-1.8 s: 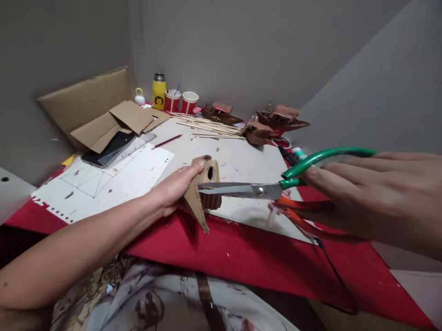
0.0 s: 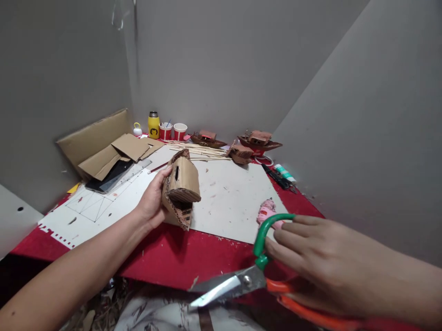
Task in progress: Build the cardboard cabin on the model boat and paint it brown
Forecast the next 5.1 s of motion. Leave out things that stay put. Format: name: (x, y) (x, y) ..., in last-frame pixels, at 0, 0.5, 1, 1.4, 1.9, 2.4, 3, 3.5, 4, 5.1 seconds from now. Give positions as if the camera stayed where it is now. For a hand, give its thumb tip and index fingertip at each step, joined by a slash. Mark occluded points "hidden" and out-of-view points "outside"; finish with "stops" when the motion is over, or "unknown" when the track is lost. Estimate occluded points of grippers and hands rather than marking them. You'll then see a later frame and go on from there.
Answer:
cardboard model boat with unpainted cabin: (181, 188) (176, 183) (170, 177) (167, 175) (176, 184) (175, 189) (176, 189) (178, 189) (173, 176) (194, 197)
scissors with green and orange handles: (256, 278) (242, 262) (234, 257) (212, 230) (208, 223) stops
left hand: (173, 166)/(185, 169) (166, 161)/(192, 168) (165, 170)/(189, 167) (154, 161)/(182, 164) (162, 162)/(178, 160) (163, 167)/(175, 159) (165, 165)/(180, 159) (166, 167)/(188, 168) (163, 158)/(183, 160) (178, 187)/(187, 184)
right hand: (272, 261)/(276, 254) (259, 257)/(264, 252) (249, 259)/(257, 255) (224, 238)/(234, 237) (212, 209)/(210, 180) (174, 205)/(160, 162) (176, 202)/(165, 154) (182, 204)/(182, 146) (287, 220)/(286, 209) unknown

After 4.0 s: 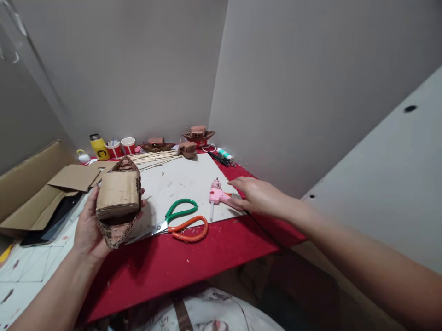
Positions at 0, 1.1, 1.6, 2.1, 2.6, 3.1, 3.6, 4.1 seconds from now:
cardboard model boat with unpainted cabin: (119, 200) (133, 213) (129, 217) (131, 218) (134, 222) (131, 222) (125, 222) (121, 219)
pink hot glue gun: (225, 197) hidden (207, 240) (208, 247) (195, 258) (188, 260) (185, 264) (184, 266)
left hand: (100, 187)/(126, 180) (106, 213)/(129, 203) (94, 221)/(125, 203) (103, 221)/(131, 203) (112, 223)/(132, 210) (112, 221)/(133, 197) (112, 215)/(126, 192) (111, 213)/(120, 192)

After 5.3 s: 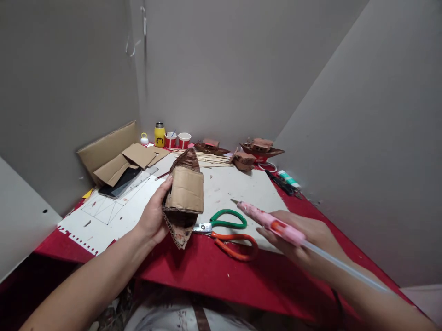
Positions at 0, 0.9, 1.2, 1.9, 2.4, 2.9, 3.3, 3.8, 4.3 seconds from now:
cardboard model boat with unpainted cabin: (184, 197) (217, 227) (219, 231) (218, 228) (195, 215) (191, 216) (150, 190) (141, 204) (154, 211)
scissors with green and orange handles: (211, 228) (211, 228) (211, 228) (211, 228) (211, 228) (211, 228) (209, 227) (208, 232) (250, 241)
left hand: (174, 176)/(184, 177) (202, 198)/(211, 192) (207, 200)/(216, 194) (204, 199)/(219, 197) (184, 193)/(206, 196) (181, 193)/(203, 196) (138, 171)/(166, 166) (114, 183)/(158, 171) (134, 189)/(163, 183)

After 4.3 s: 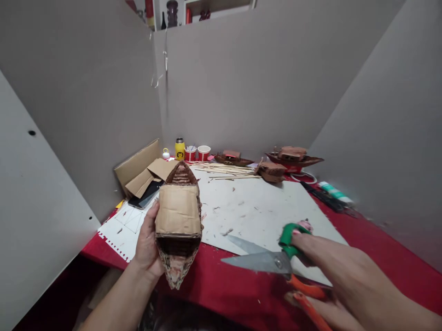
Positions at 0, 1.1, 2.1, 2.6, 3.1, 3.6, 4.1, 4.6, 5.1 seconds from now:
cardboard model boat with unpainted cabin: (179, 222) (195, 234) (200, 237) (207, 242) (207, 242) (209, 243) (212, 241) (214, 244) (211, 245)
scissors with green and orange handles: (283, 263) (265, 256) (267, 258) (267, 259) (268, 260) (269, 259) (268, 256) (270, 257) (271, 259)
left hand: (162, 200)/(187, 195) (183, 210)/(199, 208) (191, 213)/(208, 215) (197, 216)/(215, 219) (199, 217)/(212, 218) (201, 217)/(211, 219) (201, 216)/(214, 218) (206, 218)/(219, 222) (209, 220)/(218, 223)
right hand: (287, 275)/(298, 269) (280, 273)/(287, 260) (283, 271)/(293, 265) (281, 273)/(293, 262) (283, 273)/(299, 267) (287, 268)/(298, 263) (283, 268)/(297, 260) (284, 270)/(300, 263) (291, 268)/(303, 264)

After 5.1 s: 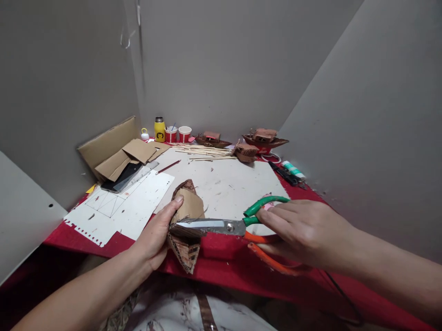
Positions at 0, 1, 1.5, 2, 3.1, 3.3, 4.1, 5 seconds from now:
cardboard model boat with unpainted cabin: (186, 222) (148, 199) (134, 198) (168, 211) (146, 204) (157, 203) (191, 193) (192, 200)
scissors with green and orange handles: (239, 228) hidden hidden (268, 206) (213, 207) (209, 209) (233, 205) (233, 205)
left hand: (184, 199)/(193, 201) (135, 180)/(162, 180) (122, 179)/(157, 180) (156, 190)/(186, 191) (134, 190)/(157, 186) (144, 187)/(157, 185) (201, 220)/(191, 171) (193, 218)/(202, 180)

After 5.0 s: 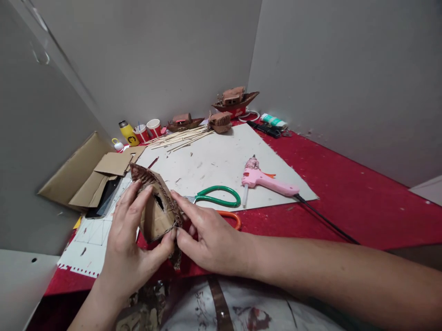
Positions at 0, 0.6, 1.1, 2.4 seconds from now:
left hand: (168, 225)/(156, 186) (168, 229)/(152, 190) (169, 231)/(156, 191) (154, 226)/(139, 192)

